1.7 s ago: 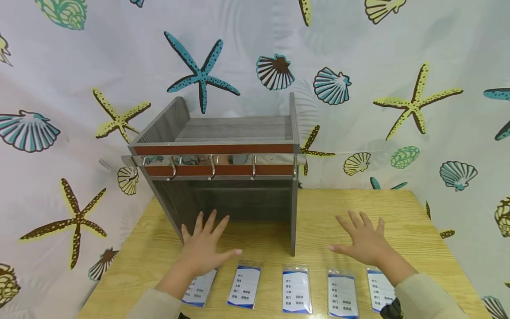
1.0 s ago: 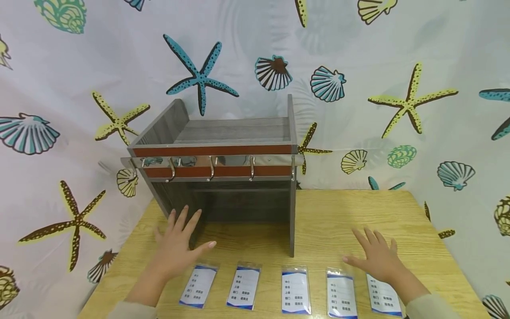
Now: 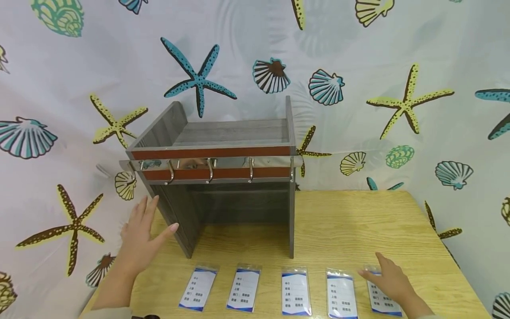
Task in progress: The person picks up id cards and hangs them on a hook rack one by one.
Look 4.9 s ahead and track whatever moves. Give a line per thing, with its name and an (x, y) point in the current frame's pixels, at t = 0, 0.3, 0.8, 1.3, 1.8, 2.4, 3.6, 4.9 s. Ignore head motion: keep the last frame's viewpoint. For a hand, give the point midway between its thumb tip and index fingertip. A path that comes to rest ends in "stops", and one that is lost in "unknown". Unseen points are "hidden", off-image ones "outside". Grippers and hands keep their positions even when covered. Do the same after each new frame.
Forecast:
white and blue ID card in clear sleeve: (382, 293) (382, 293) (382, 293) (382, 293) (382, 293) (380, 291) (376, 289) (347, 260)
left hand: (163, 204) (155, 194) (145, 184) unknown
right hand: (343, 251) (348, 256) (351, 262) (354, 265) (354, 270) (356, 272) (354, 257) (329, 228)

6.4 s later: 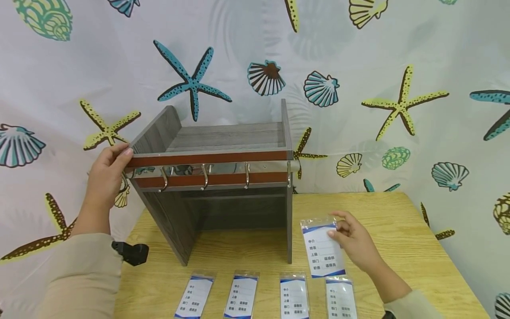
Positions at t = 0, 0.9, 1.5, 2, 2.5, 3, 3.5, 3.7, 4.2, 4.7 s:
white and blue ID card in clear sleeve: (323, 248) (312, 233) (303, 220) (297, 218) (292, 215) (288, 215) (289, 214) (289, 213) (289, 212) (288, 208)
right hand: (308, 216) (300, 202) (294, 191) (287, 185) (282, 186) stops

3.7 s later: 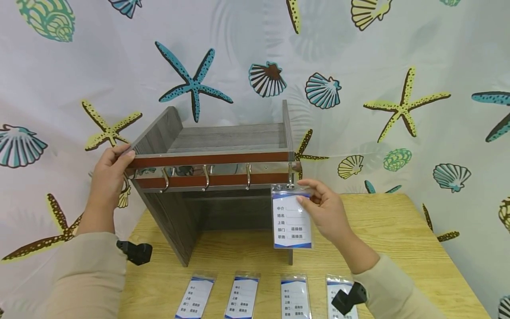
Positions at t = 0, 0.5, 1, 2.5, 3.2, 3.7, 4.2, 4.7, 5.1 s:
right hand: (280, 188) (281, 187) (281, 186) (291, 205) (299, 225) (303, 237) (309, 246) (317, 255) (319, 259)

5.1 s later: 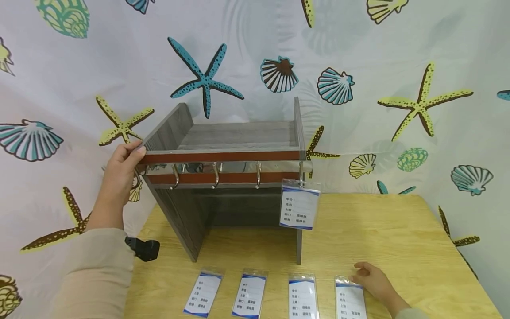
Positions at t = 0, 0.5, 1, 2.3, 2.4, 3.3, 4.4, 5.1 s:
white and blue ID card in clear sleeve: (351, 300) (351, 300) (350, 300) (348, 293) (348, 293) (341, 283) (323, 271) (309, 260)
right hand: (328, 259) (328, 265) (327, 274) (330, 261) (329, 259) (322, 249) (307, 241) (296, 230)

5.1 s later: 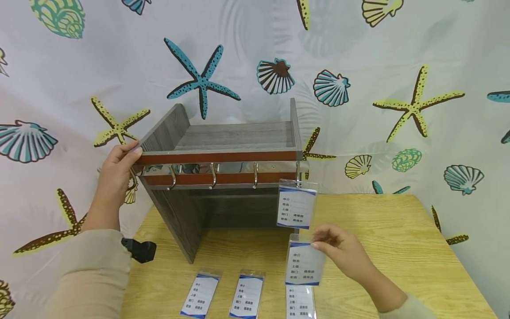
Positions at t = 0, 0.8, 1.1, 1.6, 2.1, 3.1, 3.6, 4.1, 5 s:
white and blue ID card in clear sleeve: (306, 260) (284, 235) (277, 232) (268, 225) (256, 220) (249, 219) (252, 218) (256, 217) (259, 209)
right hand: (293, 230) (276, 211) (270, 206) (262, 198) (248, 190) (242, 186) stops

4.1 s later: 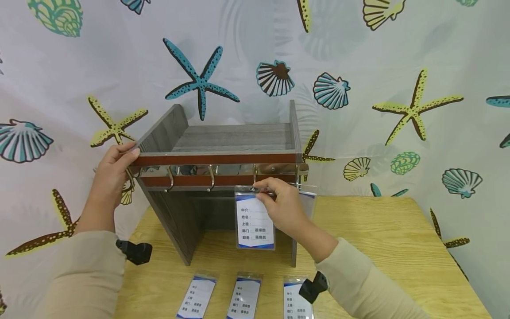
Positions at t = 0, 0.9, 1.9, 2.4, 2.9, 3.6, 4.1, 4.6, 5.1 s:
white and blue ID card in clear sleeve: (255, 219) (258, 211) (256, 208) stops
right hand: (242, 188) (243, 187) (254, 200) (260, 213) (264, 229) (273, 243) (276, 250) (280, 255) (279, 261)

